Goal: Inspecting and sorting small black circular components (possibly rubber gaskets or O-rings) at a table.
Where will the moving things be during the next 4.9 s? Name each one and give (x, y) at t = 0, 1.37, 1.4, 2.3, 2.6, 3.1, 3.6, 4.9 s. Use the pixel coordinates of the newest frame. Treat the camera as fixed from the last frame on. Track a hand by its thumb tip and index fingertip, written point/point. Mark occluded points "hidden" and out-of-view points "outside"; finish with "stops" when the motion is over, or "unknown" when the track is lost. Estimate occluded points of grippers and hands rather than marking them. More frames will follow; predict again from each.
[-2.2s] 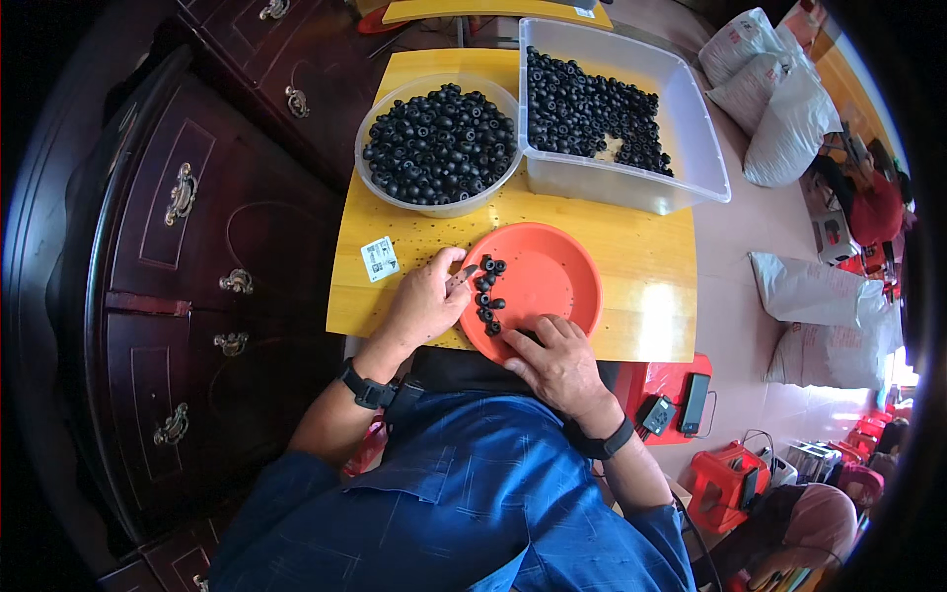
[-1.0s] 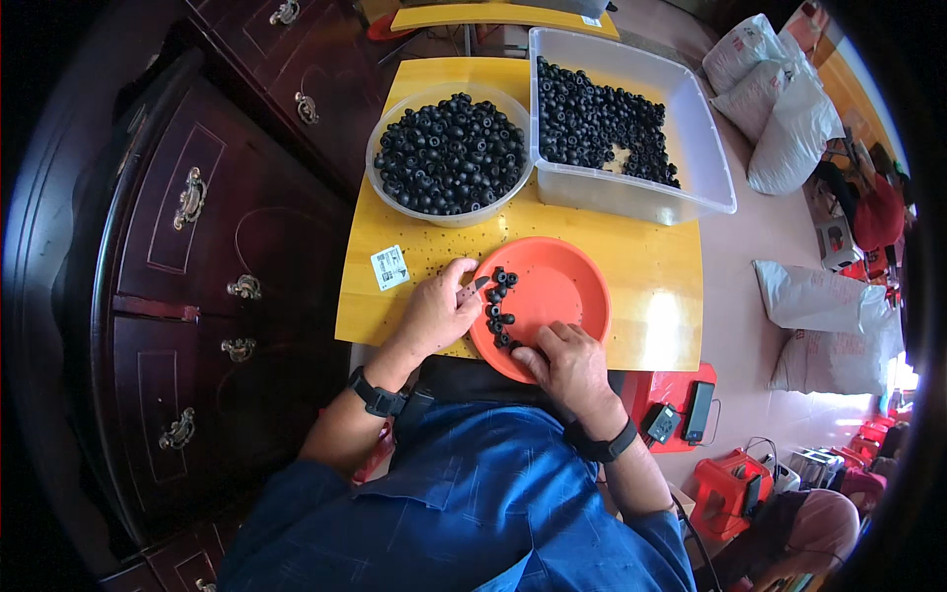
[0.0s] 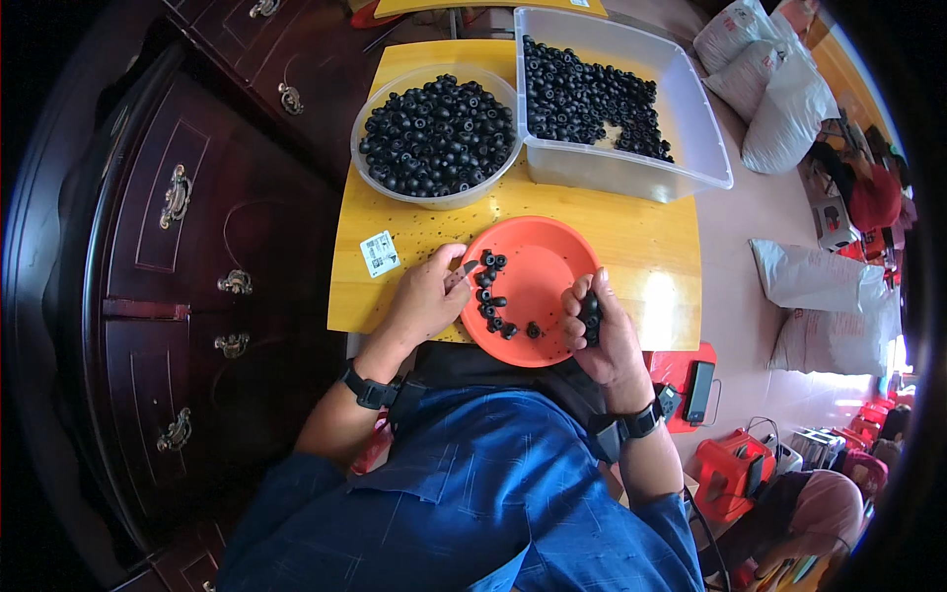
small trimming knife: (462, 272) (507, 311) (507, 311) (519, 289) (516, 288) (516, 294) (520, 301) (493, 283)
first handful of black rings: (590, 318) (552, 344) (552, 344) (540, 335) stops
left hand: (466, 280)/(462, 251) (531, 314)/(534, 305) (531, 315)/(534, 306) (529, 300)/(517, 283) (522, 300)/(506, 288) (535, 314)/(501, 299) (536, 317)/(499, 304) (522, 291)/(526, 293)
right hand: (606, 271)/(580, 294) (553, 299)/(531, 306) (549, 298)/(529, 310) (554, 285)/(527, 292) (550, 287)/(522, 298) (544, 286)/(521, 306) stops

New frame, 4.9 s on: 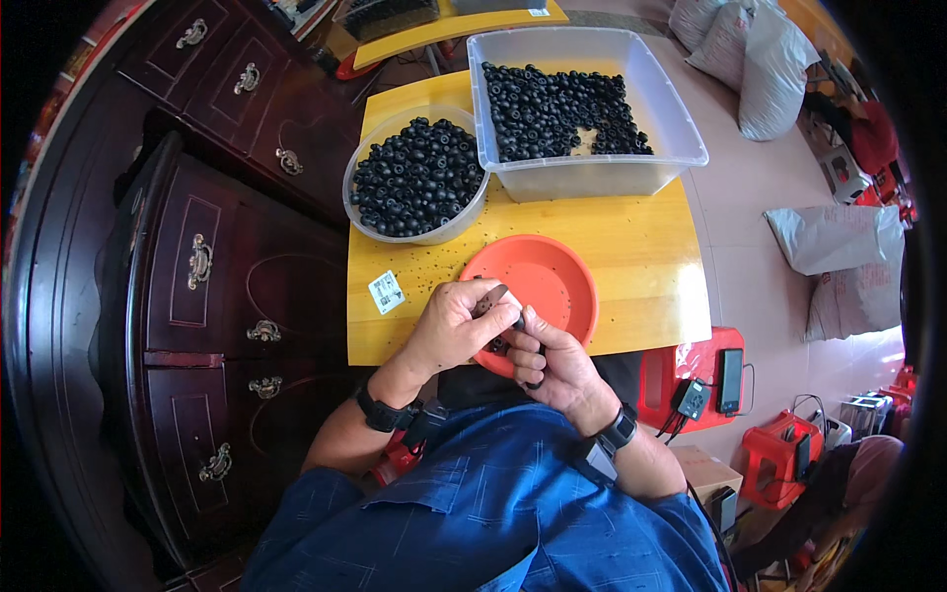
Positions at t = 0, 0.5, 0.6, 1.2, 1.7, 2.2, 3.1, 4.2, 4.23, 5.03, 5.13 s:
small trimming knife: (484, 306) (421, 202) (421, 204) (550, 357) (525, 332) (496, 302) (505, 308) (514, 325) stops
first handful of black rings: (537, 355) (549, 343) (555, 330) (547, 318) (552, 329) (552, 342) hidden hidden hidden hidden hidden
small black ring: (518, 321) (433, 194) hidden hidden hidden hidden hidden hidden hidden hidden hidden
left hand: (512, 309)/(516, 311) (444, 209)/(427, 186) (449, 214)/(433, 186) (547, 361)/(557, 336) (536, 330)/(538, 309) (530, 306)/(526, 308) (529, 323)/(509, 335) (544, 350)/(505, 326) stops
right hand: (531, 306)/(515, 319) (549, 297)/(526, 305) (562, 284)/(543, 288) (558, 282)/(542, 286) (553, 291)/(533, 292) (554, 301)/(531, 315) (546, 308)/(534, 325) stops

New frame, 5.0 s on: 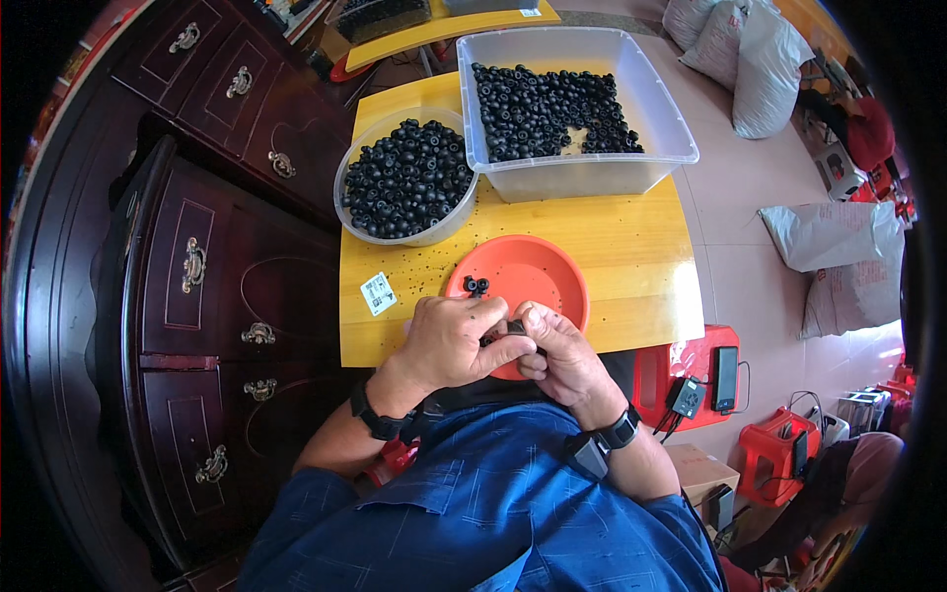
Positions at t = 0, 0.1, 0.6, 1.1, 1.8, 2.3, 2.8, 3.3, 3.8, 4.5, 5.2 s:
small black ring: hidden hidden hidden hidden hidden hidden (519, 306) (523, 319) (524, 315) (528, 324) (523, 322)
left hand: (533, 347)/(496, 328) (533, 346)/(493, 326) (534, 350)/(496, 328) (523, 338)/(517, 312) (515, 325)/(512, 303) (516, 324)/(522, 304) (514, 316)/(510, 306) (525, 331)/(534, 300) (517, 334)/(519, 322) (531, 341)/(500, 326) (532, 337)/(497, 325)
right hand: (531, 305)/(518, 325) (533, 305)/(521, 326) (533, 305)/(521, 325) (533, 303)/(520, 320) (533, 299)/(504, 293) (535, 305)/(507, 301) (538, 301)/(518, 298) (540, 311)/(520, 313) (541, 309)/(525, 307) (546, 307)/(532, 312) (538, 307)/(531, 318)

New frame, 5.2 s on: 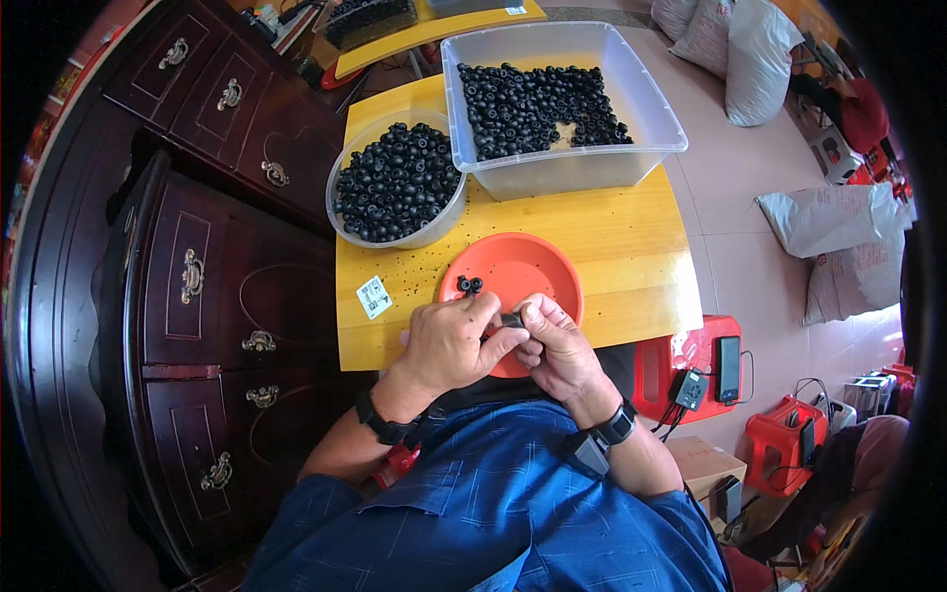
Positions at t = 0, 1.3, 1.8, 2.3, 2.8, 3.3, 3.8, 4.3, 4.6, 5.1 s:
small trimming knife: (507, 320) (463, 313) (494, 322) (522, 330) (489, 320) (476, 321) (499, 309) (506, 314) (495, 317) (509, 326)
small black ring: (516, 320) (494, 304) hidden hidden hidden hidden hidden hidden hidden hidden
left hand: (526, 333)/(491, 323) (492, 309)/(490, 295) (495, 312)/(493, 292) (522, 336)/(522, 312) (511, 327)/(504, 306) (514, 322)/(516, 307) (526, 333)/(491, 313) (526, 332)/(490, 321) (521, 328)/(496, 317) (433, 243)/(419, 230)
right hand: (531, 303)/(524, 315) (528, 298)/(516, 308) (547, 285)/(512, 285) (537, 292)/(500, 286) (531, 302)/(512, 297) (533, 305)/(518, 303) (533, 301)/(519, 306) (533, 304)/(522, 312) (533, 304)/(522, 312) (529, 302)/(510, 299)

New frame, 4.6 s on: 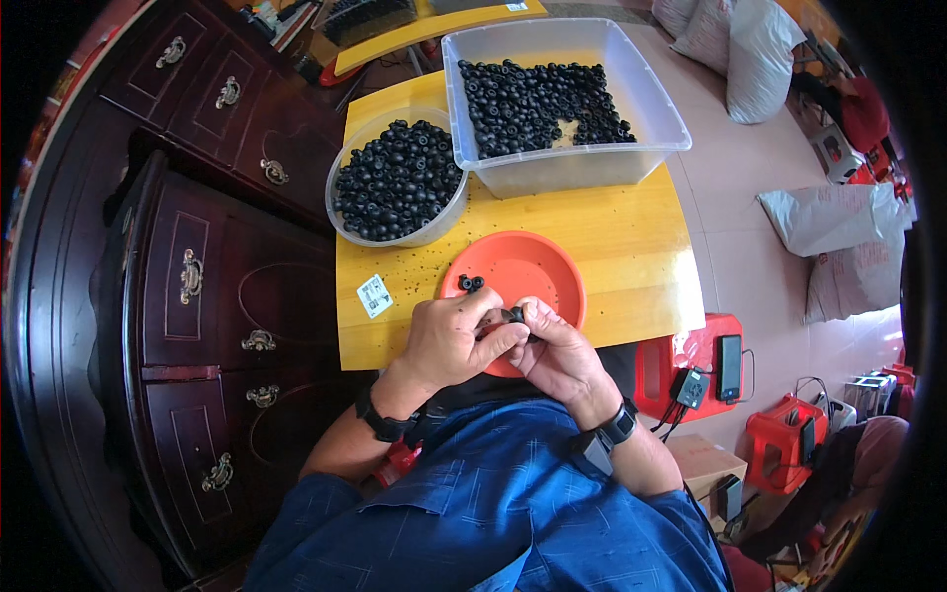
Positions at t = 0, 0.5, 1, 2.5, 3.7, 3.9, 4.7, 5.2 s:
small trimming knife: (497, 317) (511, 326) (523, 334) (468, 312) (503, 319) (504, 318) (368, 220) (442, 295)
small black ring: (528, 334) (525, 332) (527, 328) (516, 314) (514, 322) (513, 319) hidden hidden
left hand: (524, 329)/(498, 317) (434, 243)/(419, 229) (530, 341)/(525, 321) (500, 304)/(503, 304) (528, 342)/(493, 317) (527, 337)/(490, 320) (394, 206)/(376, 201) (454, 302)/(441, 295)
right hand: (535, 303)/(524, 312) (531, 301)/(512, 299) (541, 288)/(503, 289) (535, 305)/(522, 304) (532, 314)/(519, 309) (535, 313)/(521, 308) (530, 306)/(526, 292) (491, 366)/(478, 330)

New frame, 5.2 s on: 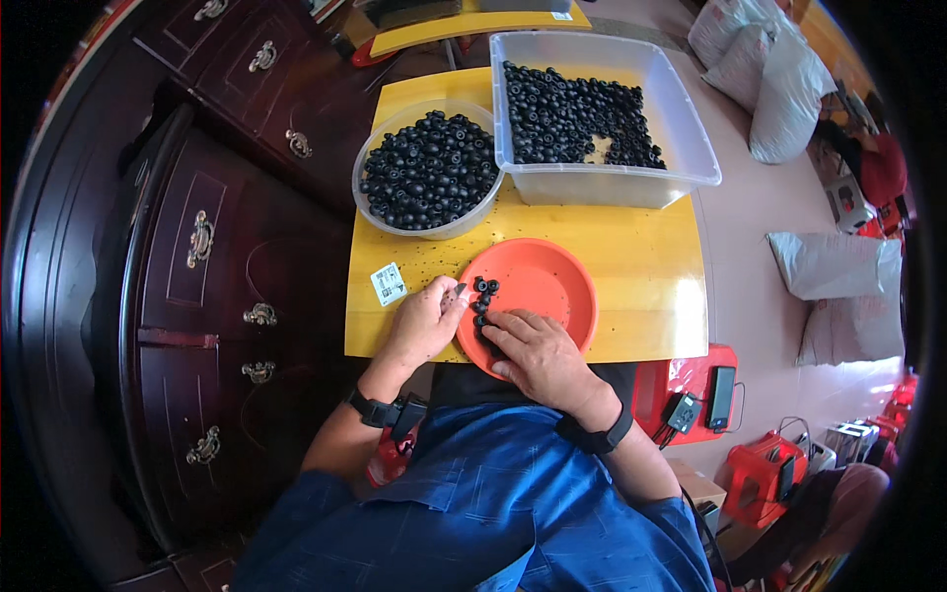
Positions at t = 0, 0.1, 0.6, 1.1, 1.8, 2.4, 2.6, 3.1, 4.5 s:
small trimming knife: (456, 292) (458, 289) (462, 288) (466, 292) (423, 325) (505, 413) (507, 416) hidden (483, 336)
second handful of black rings: hidden hidden hidden (530, 336) (549, 333) hidden hidden hidden (522, 343)
left hand: (467, 301)/(454, 292) (467, 298)/(458, 290) (469, 299)/(459, 298) (472, 299)/(462, 298) (439, 337)/(430, 320) (516, 417)/(522, 385) (518, 428)/(521, 401) (513, 420)/(503, 392) (491, 349)/(480, 341)
right hand: (498, 368)/(490, 331) (497, 376)/(489, 339) (511, 369)/(526, 360) (515, 336)/(527, 319) (552, 295)/(533, 292) (519, 407)/(512, 396) (524, 420)/(509, 410) (512, 396)/(492, 393) (535, 318)/(513, 322)

